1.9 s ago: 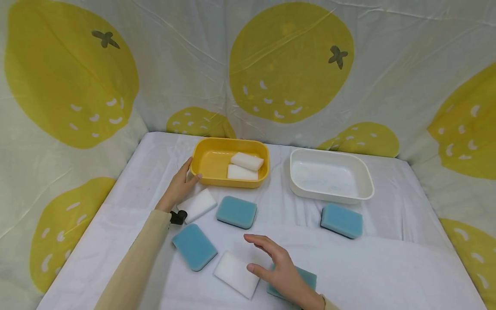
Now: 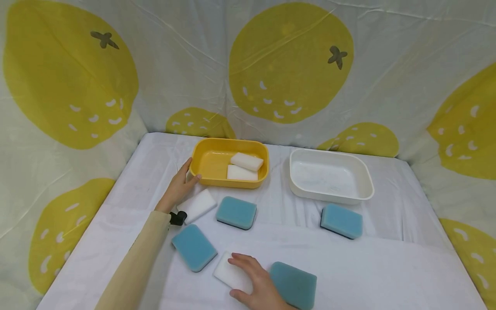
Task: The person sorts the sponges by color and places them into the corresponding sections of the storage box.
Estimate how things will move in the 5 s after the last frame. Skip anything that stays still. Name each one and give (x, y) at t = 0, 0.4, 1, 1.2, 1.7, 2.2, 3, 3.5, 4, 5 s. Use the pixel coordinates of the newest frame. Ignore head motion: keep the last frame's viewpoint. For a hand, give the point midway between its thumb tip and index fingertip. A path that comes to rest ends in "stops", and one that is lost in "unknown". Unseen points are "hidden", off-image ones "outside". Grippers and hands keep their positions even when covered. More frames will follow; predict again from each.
white sponge: (235, 274) (234, 274) (234, 273) (234, 273) (236, 261) (243, 238) (246, 210) (245, 198) (245, 188) (246, 166)
right hand: (233, 278) (232, 278) (235, 276) (235, 275) (237, 262) (244, 238) (249, 209) (248, 198) (248, 186) (250, 166)

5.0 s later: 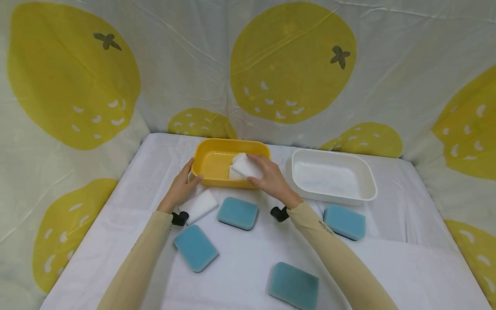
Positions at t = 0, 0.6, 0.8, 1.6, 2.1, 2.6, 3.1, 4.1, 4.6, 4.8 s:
right hand: (251, 167) (250, 162) (250, 161) (248, 163) (258, 159) (267, 157) (272, 157) (276, 161) (274, 164) (273, 166)

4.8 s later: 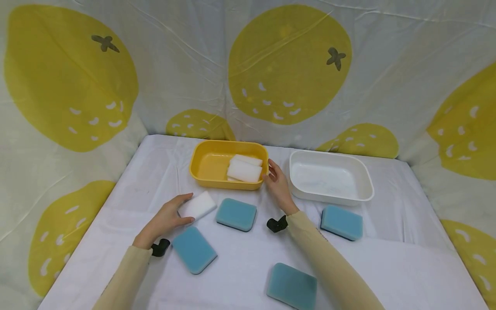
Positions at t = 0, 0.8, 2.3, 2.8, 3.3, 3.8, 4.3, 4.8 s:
white sponge: (198, 208) (197, 207) (203, 173) (208, 163) (210, 159) (214, 159) stops
left hand: (197, 207) (198, 208) (203, 174) (208, 164) (211, 160) (215, 159) stops

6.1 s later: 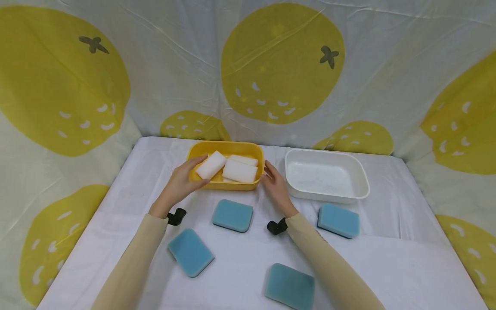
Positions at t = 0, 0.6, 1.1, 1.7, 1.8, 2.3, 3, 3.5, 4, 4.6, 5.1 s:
left hand: (213, 169) (208, 185) (199, 204) (197, 219) (196, 221) (193, 229) (191, 240) (191, 245) (191, 247) stops
right hand: (268, 168) (279, 166) (296, 163) (320, 164) (325, 164) (345, 166) (372, 170) (378, 174) (378, 178) (375, 181) (375, 182)

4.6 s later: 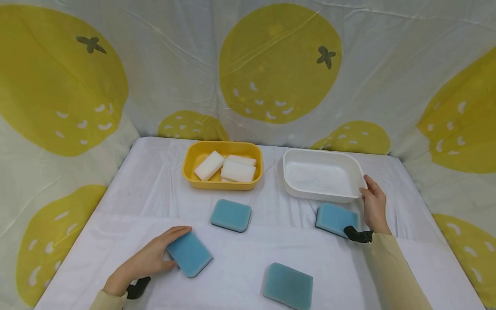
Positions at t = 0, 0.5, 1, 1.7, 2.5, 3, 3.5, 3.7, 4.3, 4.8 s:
blue sponge: (189, 253) (190, 254) (192, 254) (193, 255) (209, 226) (233, 211) (250, 202) (259, 200) (277, 190) (287, 185)
left hand: (189, 248) (191, 248) (192, 249) (192, 250) (207, 222) (230, 206) (248, 198) (256, 195) (275, 186) (287, 181)

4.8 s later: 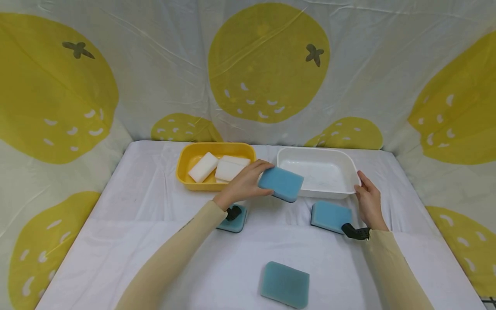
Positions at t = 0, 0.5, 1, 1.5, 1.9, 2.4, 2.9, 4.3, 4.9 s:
blue sponge: (281, 183) (292, 176) (296, 172) (300, 171) (305, 171) (307, 173) (302, 178) stops
left hand: (280, 179) (291, 172) (295, 168) (300, 167) (303, 168) (305, 169) (305, 172) (287, 182) (270, 192)

